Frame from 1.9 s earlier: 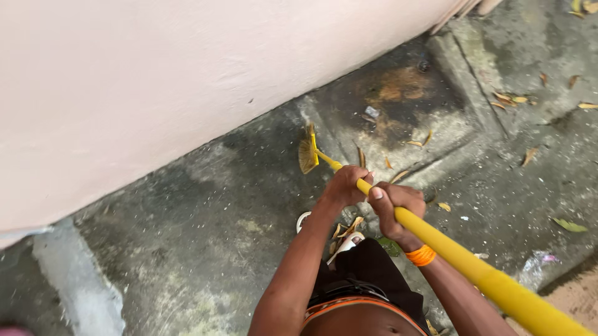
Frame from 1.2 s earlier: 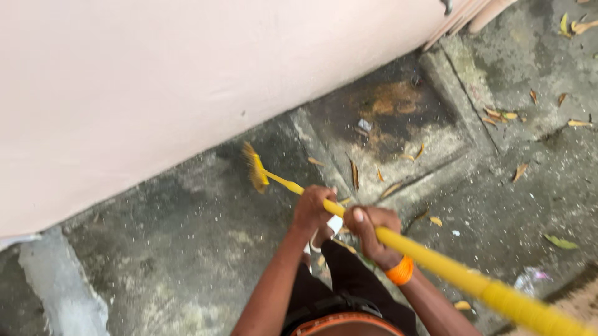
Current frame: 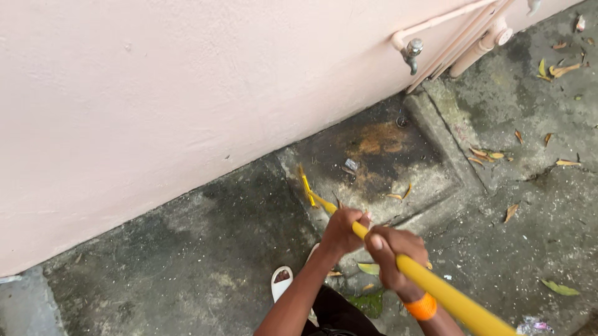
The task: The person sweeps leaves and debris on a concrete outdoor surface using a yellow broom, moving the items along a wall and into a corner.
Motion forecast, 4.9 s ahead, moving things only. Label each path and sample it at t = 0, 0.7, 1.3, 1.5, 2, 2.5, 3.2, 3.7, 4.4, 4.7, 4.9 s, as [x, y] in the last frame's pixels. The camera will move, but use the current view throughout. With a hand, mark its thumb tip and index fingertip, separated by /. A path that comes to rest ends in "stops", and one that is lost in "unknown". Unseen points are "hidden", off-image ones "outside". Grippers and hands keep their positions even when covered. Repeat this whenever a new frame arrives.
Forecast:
yellow long-handled broom: [404, 263] [337, 249] [311, 184] [289, 193] [317, 205] [283, 205] [346, 172] [284, 158] [316, 154] [313, 167] [320, 178]
left hand: [368, 216]/[356, 226] [315, 214]/[308, 222] [296, 188]/[289, 192] [269, 193]/[263, 195] [310, 203]/[306, 203] [261, 187]/[253, 195] [318, 169]/[310, 177] [263, 171]/[260, 169] [297, 165]/[293, 165] [288, 165]/[282, 172] [310, 174]/[307, 173]
right hand: [373, 235]/[369, 245] [309, 224]/[311, 238] [274, 163]/[273, 183] [249, 172]/[249, 195] [289, 184]/[286, 202] [236, 178]/[240, 197] [308, 139]/[308, 163] [247, 141]/[255, 162] [279, 130]/[284, 154] [282, 145]/[284, 166] [295, 152]/[300, 167]

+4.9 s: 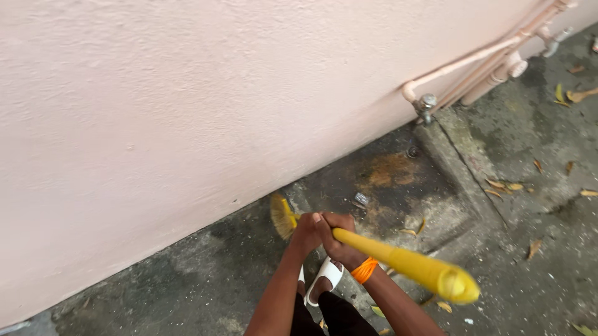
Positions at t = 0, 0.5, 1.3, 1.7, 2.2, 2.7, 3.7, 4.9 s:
yellow long-handled broom: [344, 236] [420, 190] [438, 187] [401, 169] [406, 158] [411, 186] [426, 218] [467, 195]
left hand: [330, 225]/[327, 223] [388, 188]/[379, 190] [426, 170]/[408, 170] [381, 158]/[374, 157] [402, 163]/[400, 160] [389, 169]/[382, 167] [402, 196]/[397, 195] [437, 209]/[430, 210]
right hand: [320, 216]/[325, 232] [406, 162]/[407, 184] [440, 142]/[432, 151] [407, 126]/[396, 138] [420, 116]/[411, 131] [423, 147]/[407, 157] [448, 182]/[428, 188] [471, 173]/[478, 185]

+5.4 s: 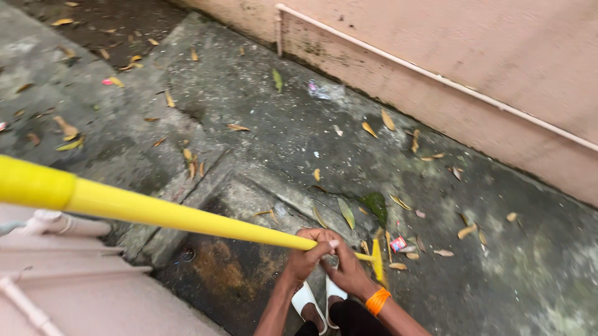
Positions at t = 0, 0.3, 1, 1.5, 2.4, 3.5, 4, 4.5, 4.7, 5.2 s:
yellow long-handled broom: [294, 242] [306, 227] [333, 297] [348, 296] [355, 251] [362, 270] [355, 258] [373, 270] [371, 263] [353, 231]
small red wrapper: [398, 244] [398, 244] [376, 224] [391, 200] stops
pale green leaf: [347, 213] [347, 213] [337, 216] [329, 216] stops
left hand: [332, 240]/[321, 252] [338, 226]/[328, 241] [364, 284]/[345, 296] [383, 285]/[371, 296] [396, 244]/[391, 260] [400, 261]/[397, 270] [394, 245]/[376, 257] [407, 256]/[392, 267] [407, 251]/[391, 258] [387, 221]/[384, 237]
right hand: [322, 261]/[328, 231] [350, 260]/[351, 250] [323, 250]/[336, 262] [359, 259]/[366, 271] [370, 243]/[379, 246] [373, 249]/[381, 258] [354, 224]/[363, 236] [372, 241]/[381, 251] [365, 228]/[371, 236] [377, 222]/[382, 231]

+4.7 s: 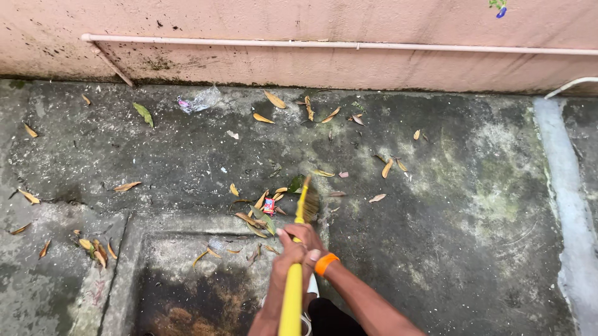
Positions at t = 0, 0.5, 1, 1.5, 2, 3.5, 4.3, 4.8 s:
yellow long-handled broom: [294, 273] [265, 250] [243, 228] [245, 212] [217, 189] [318, 217] [343, 159] [315, 145]
left hand: [314, 253]/[304, 266] [287, 229]/[293, 244] [264, 206]/[267, 210] [264, 195]/[264, 211] [238, 170]/[242, 188] [341, 196]/[332, 209] [372, 144]/[366, 164] [351, 122]/[346, 142]
right hand: [280, 235]/[290, 238] [289, 223]/[298, 228] [253, 195]/[264, 203] [269, 193]/[279, 200] [249, 172]/[260, 183] [319, 191]/[327, 199] [354, 169]/[357, 171] [328, 149]/[334, 150]

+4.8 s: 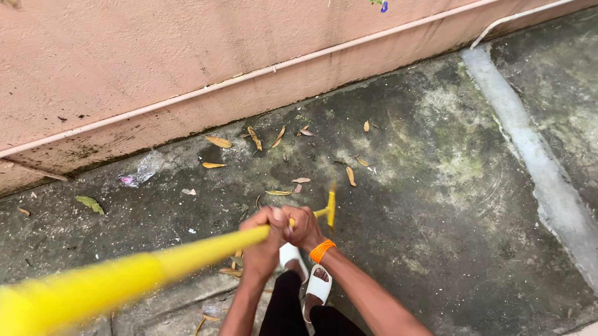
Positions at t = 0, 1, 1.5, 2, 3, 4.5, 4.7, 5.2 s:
yellow long-handled broom: [260, 233] [233, 182] [315, 192] [292, 182] [352, 158] [318, 133] [315, 121] [318, 91]
left hand: [282, 212]/[286, 230] [253, 153]/[260, 171] [337, 165]/[330, 180] [320, 141]/[315, 156] [376, 120]/[367, 135] [334, 98]/[338, 113] [329, 86]/[325, 101] [338, 54]/[347, 69]
right hand: [278, 220]/[286, 218] [252, 169]/[262, 174] [318, 171]/[328, 178] [281, 153]/[296, 161] [318, 132]/[327, 136] [319, 115]/[330, 121] [299, 110]/[310, 114] [332, 95]/[343, 94]

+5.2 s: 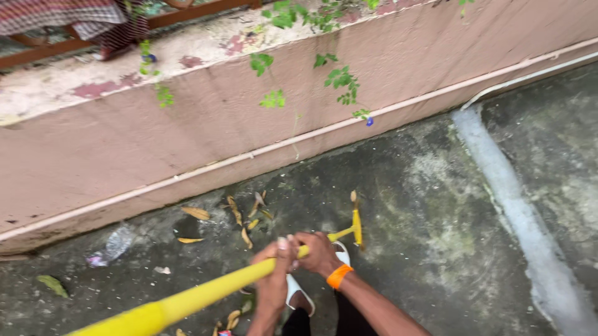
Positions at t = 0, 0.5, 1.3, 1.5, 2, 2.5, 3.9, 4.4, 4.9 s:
yellow long-handled broom: [266, 267] [357, 252] [341, 249] [350, 244] [283, 250] [276, 254] [194, 287] [179, 306] [180, 306]
broad dry orange leaf: [195, 213] [195, 213] [195, 213] [195, 213] [195, 213] [195, 213] [195, 213] [110, 222] [79, 234]
left hand: [285, 244]/[297, 255] [380, 225]/[370, 235] [357, 217]/[360, 233] [363, 218]/[360, 234] [295, 216]/[310, 234] [288, 224]/[287, 240] [190, 253]/[207, 257] [174, 270]/[168, 290] [169, 272]/[188, 284]
right hand: [288, 251]/[301, 248] [331, 217]/[342, 221] [331, 219]/[344, 221] [317, 221]/[331, 223] [298, 223]/[311, 222] [261, 236]/[274, 234] [214, 259]/[218, 251] [148, 275]/[169, 269] [202, 271]/[213, 262]

